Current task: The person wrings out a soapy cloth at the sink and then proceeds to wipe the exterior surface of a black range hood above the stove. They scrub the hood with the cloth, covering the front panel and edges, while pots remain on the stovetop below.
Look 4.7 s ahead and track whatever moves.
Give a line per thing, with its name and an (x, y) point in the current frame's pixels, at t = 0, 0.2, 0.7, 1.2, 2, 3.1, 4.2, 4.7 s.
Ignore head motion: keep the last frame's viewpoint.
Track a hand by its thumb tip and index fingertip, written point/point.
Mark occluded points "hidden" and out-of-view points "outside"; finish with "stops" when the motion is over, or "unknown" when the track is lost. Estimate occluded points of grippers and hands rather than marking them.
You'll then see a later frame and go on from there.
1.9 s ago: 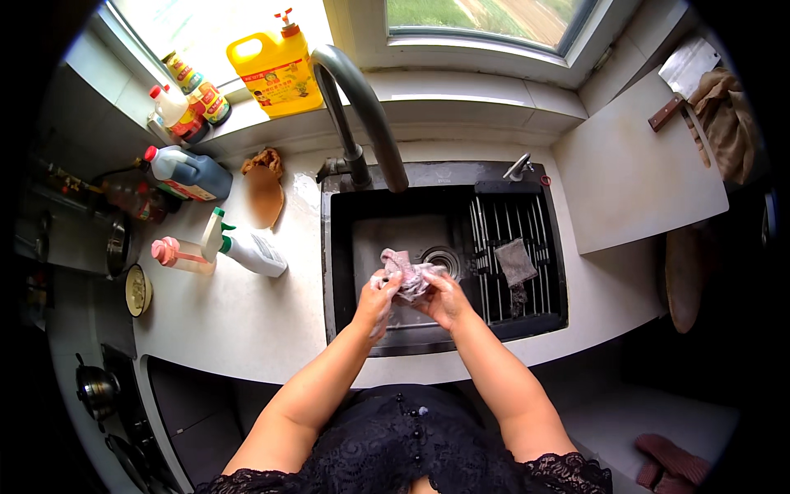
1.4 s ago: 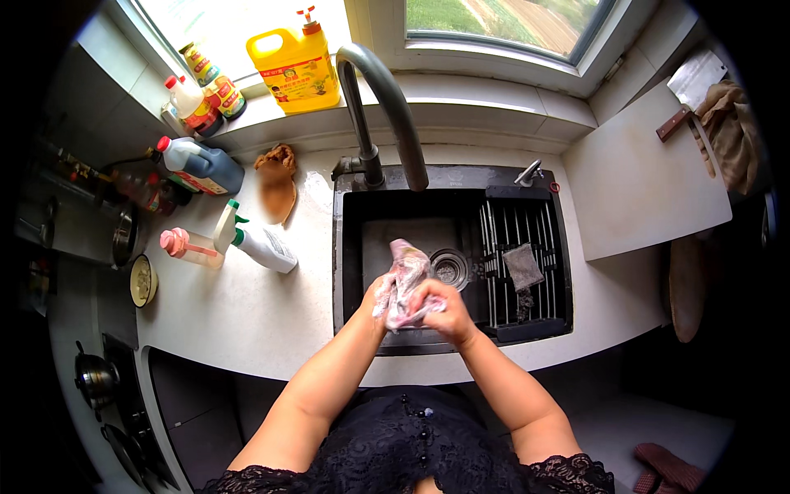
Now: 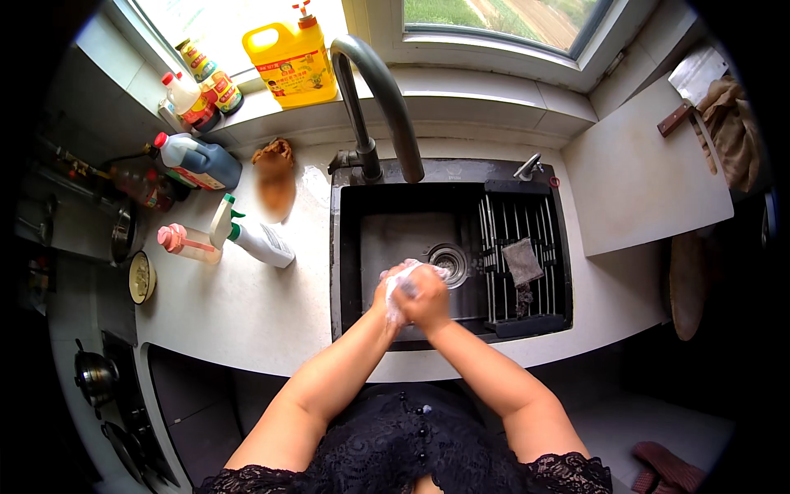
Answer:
pink and gray cloth: (404, 285) (401, 278) (420, 265) (407, 272) (389, 282) (420, 290) (405, 280) (393, 290)
left hand: (395, 258)/(405, 266) (401, 255)/(406, 261) (384, 275)/(376, 265) (377, 269)/(372, 241) (368, 249)/(393, 261) (415, 261)/(417, 266) (383, 251)/(408, 252) (390, 262)/(400, 270)
right hand: (398, 287)/(409, 282) (391, 291)/(402, 284) (471, 243)/(459, 245) (430, 292)/(441, 285) (373, 315)/(389, 307) (426, 256)/(430, 260) (413, 261)/(424, 261) (393, 288)/(405, 288)

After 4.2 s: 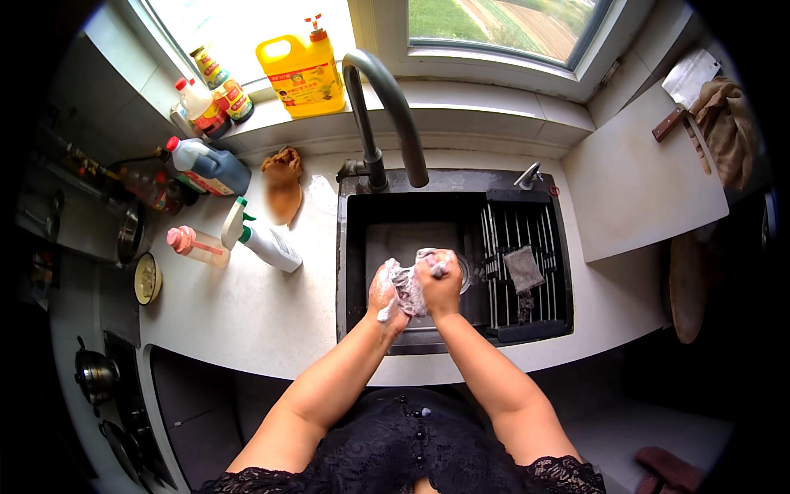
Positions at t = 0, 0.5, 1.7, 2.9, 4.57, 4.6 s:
pink and gray cloth: (409, 285) (397, 296) (435, 262) (416, 275) (134, 446) (130, 442)
left hand: (387, 258)/(411, 259) (394, 269)/(403, 276) (390, 275)/(373, 270) (386, 243)/(364, 226) (130, 453)/(124, 437) (127, 452)/(121, 436)
right hand: (416, 266)/(427, 266) (397, 293)/(408, 293) (469, 241)/(444, 239) (458, 239)/(453, 241) (127, 432)/(132, 428) (123, 439)/(126, 436)

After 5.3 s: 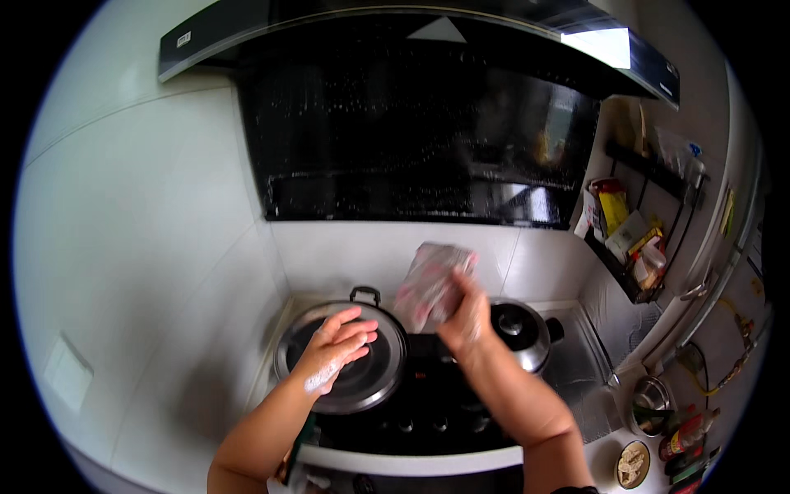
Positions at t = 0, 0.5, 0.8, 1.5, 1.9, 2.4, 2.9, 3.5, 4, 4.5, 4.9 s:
pink and gray cloth: (433, 284) (455, 62) (569, 78) (579, 86) (512, 68) (524, 73) (590, 129) (567, 140) (608, 80) (638, 97) (518, 49)
left hand: (362, 335)/(360, 310) (342, 273)/(337, 254) (342, 243)/(337, 225) (399, 172)/(410, 137) (394, 172)/(406, 138) (391, 175)/(403, 138) (390, 177)/(402, 139) (395, 178)/(401, 140) (398, 184)/(398, 150) (394, 214)/(403, 171) (383, 190)/(388, 150)
right hand: (455, 265)/(439, 261) (415, 66)/(451, 54) (543, 73)/(566, 81) (559, 84)/(578, 88) (515, 79)/(514, 68) (510, 90)/(517, 72) (581, 145)/(585, 132) (562, 158)/(562, 140) (621, 79)/(620, 69) (648, 91)/(645, 81) (570, 36)/(563, 43)

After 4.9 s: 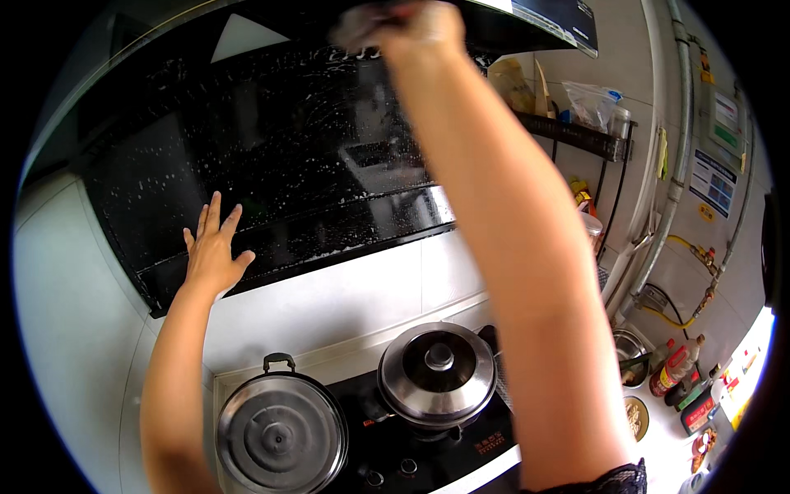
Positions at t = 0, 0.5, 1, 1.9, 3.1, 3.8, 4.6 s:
pink and gray cloth: (370, 26) (341, 23) (449, 29) (271, 48) (306, 56) (293, 42) (237, 61)
left hand: (245, 258)/(237, 207) (248, 250)/(243, 199) (253, 252)/(246, 201) (228, 315)/(219, 272) (260, 424)/(245, 392) (280, 449)/(267, 423) (285, 440)/(274, 414)
right hand: outside/(433, 2) (337, 13)/outside (463, 16)/(465, 13) (301, 14)/(293, 14) (328, 31)/(324, 22) (294, 22)/(283, 25) (283, 33)/(269, 14)

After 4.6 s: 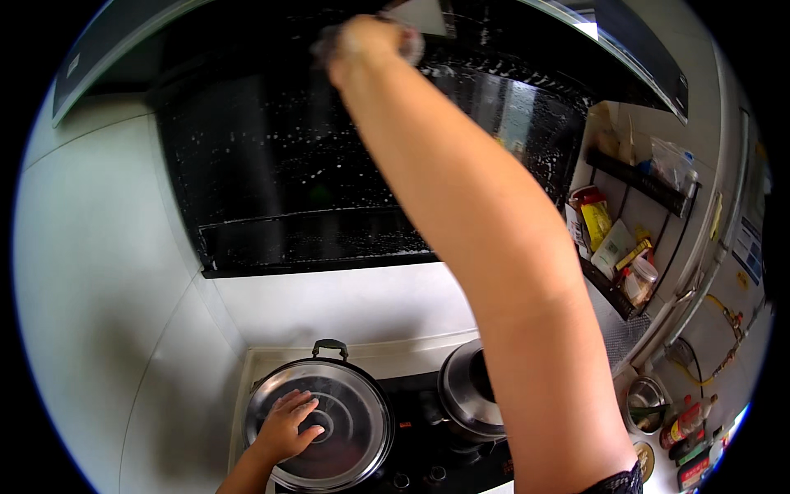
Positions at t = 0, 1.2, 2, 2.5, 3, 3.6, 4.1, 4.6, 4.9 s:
pink and gray cloth: (364, 42) (230, 40) (123, 85) (108, 102) (79, 141) (382, 35) (69, 151) (285, 141) (505, 137)
left hand: (323, 433)/(316, 405) (304, 439)/(297, 414) (297, 444)/(288, 418) (295, 447)/(288, 421) (287, 453)/(278, 428) (323, 449)/(318, 423) (284, 451)/(275, 427) (305, 450)/(299, 428) (310, 432)/(305, 410)
right hand: (418, 30)/(406, 6) (235, 13)/(238, 8) (131, 59)/(144, 51) (121, 70)/(116, 67) (78, 128)/(79, 111) (409, 17)/outside (73, 128)/(68, 115) (310, 156)/(288, 137) (512, 141)/(532, 125)

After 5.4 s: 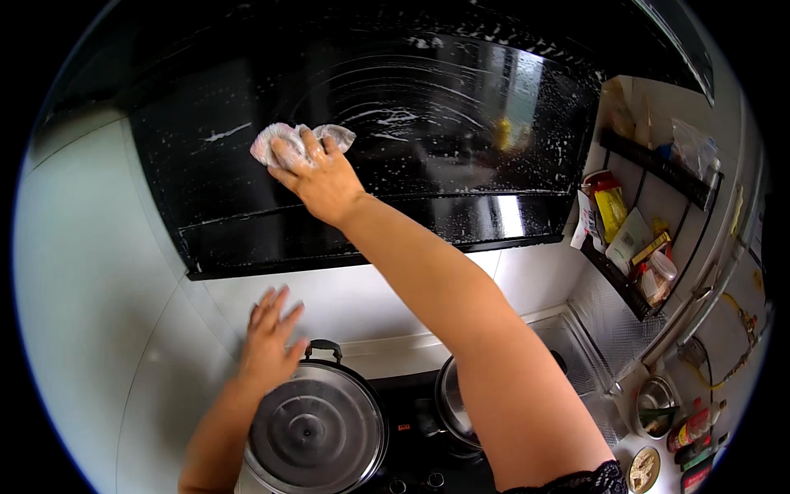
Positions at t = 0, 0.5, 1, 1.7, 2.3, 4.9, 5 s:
pink and gray cloth: (294, 144) (507, 150) (519, 160) (667, 155) (490, 134) (229, 162) (296, 89)
black glass range hood panel: (368, 123) (368, 123) (369, 134) (367, 80) (351, 39) (306, 45) (258, 38)
left hand: (301, 341)/(301, 308) (291, 189)/(313, 153) (272, 215)/(312, 163) (151, 137)/(164, 103) (143, 41)/(156, 9) (147, 34)/(123, 52) (101, 67)/(86, 74)
right hand: (296, 182)/(276, 165) (494, 182)/(485, 152) (511, 197)/(493, 162) (641, 181)/(651, 161) (452, 126)/(479, 114) (234, 179)/(219, 166) (309, 121)/(279, 94)

